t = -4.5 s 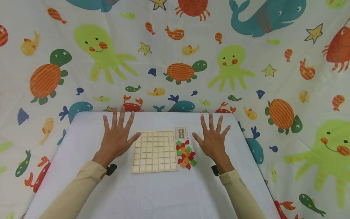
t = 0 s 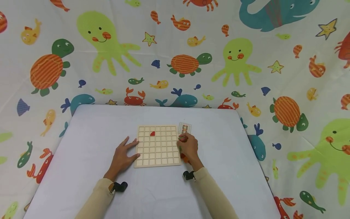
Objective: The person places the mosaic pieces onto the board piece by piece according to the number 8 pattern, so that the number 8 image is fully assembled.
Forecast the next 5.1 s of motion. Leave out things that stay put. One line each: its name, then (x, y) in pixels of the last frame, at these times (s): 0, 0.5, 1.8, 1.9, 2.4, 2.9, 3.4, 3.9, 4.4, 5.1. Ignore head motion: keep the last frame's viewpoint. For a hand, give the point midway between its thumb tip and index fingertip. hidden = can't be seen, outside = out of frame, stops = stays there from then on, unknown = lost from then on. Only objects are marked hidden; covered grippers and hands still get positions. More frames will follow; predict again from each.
orange square tile: (186, 145) (186, 145) (174, 139) (170, 138) (158, 134) stops
right hand: (175, 140) (184, 145) (171, 139) (168, 137) (156, 134) (154, 134) (155, 134) (169, 137) (183, 139) (182, 138)

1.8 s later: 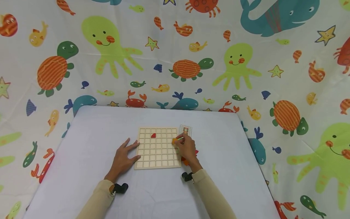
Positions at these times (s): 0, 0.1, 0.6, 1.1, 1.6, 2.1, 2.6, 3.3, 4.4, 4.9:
orange square tile: (174, 141) (171, 140) (159, 135) stops
red quarter-circle tile: (186, 142) (186, 142) (186, 142) (186, 142) (186, 142) (187, 141) (187, 141) (186, 141) (165, 137) (164, 136)
right hand: (172, 140) (168, 139) (156, 135) (155, 136) (156, 135) (170, 139) (183, 141) (183, 140) (163, 137) (161, 136)

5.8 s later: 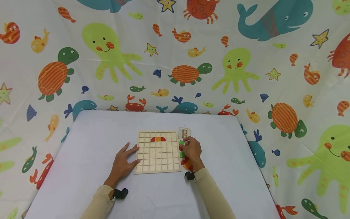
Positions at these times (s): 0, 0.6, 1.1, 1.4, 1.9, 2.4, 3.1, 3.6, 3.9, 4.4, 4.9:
green square tile: (182, 143) (181, 142) (170, 141) (162, 143) (152, 144) stops
green square tile: (192, 150) (192, 150) (192, 150) (192, 150) (192, 150) (192, 150) (191, 149) (189, 148) (189, 147) (189, 147) (176, 143)
right hand: (178, 143) (179, 142) (168, 140) (159, 142) (150, 143) (151, 145) (179, 144) (187, 146) (186, 147) (187, 146) (173, 142)

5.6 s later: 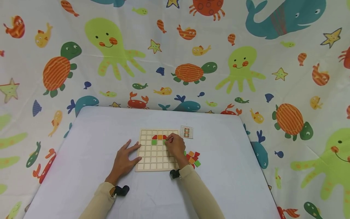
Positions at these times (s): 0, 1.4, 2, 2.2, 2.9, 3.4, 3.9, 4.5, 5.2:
red quarter-circle tile: hidden (186, 151) (186, 150) (186, 149) (166, 151) (157, 153) stops
left hand: (137, 152) (140, 160) stops
right hand: (162, 141) (184, 151) (183, 152) (183, 150) (163, 153) (154, 154) (153, 155) (168, 155) (191, 158)

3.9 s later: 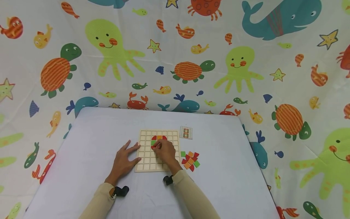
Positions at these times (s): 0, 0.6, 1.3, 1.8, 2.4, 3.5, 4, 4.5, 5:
orange square tile: (191, 154) (191, 154) (191, 154) (191, 154) (189, 153) (159, 147) stops
right hand: (150, 148) (164, 149) (186, 154) (189, 155) (187, 154) (157, 147) (159, 150) (178, 151) (194, 152)

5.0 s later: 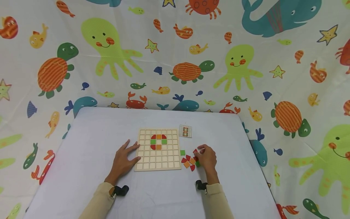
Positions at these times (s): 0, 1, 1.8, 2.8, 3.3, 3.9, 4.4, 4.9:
red quarter-circle tile: (196, 151) (194, 151) (167, 147) (164, 147) stops
right hand: (194, 151) (190, 150) (164, 146) (173, 147) (186, 154) (185, 157) (185, 157) (187, 161)

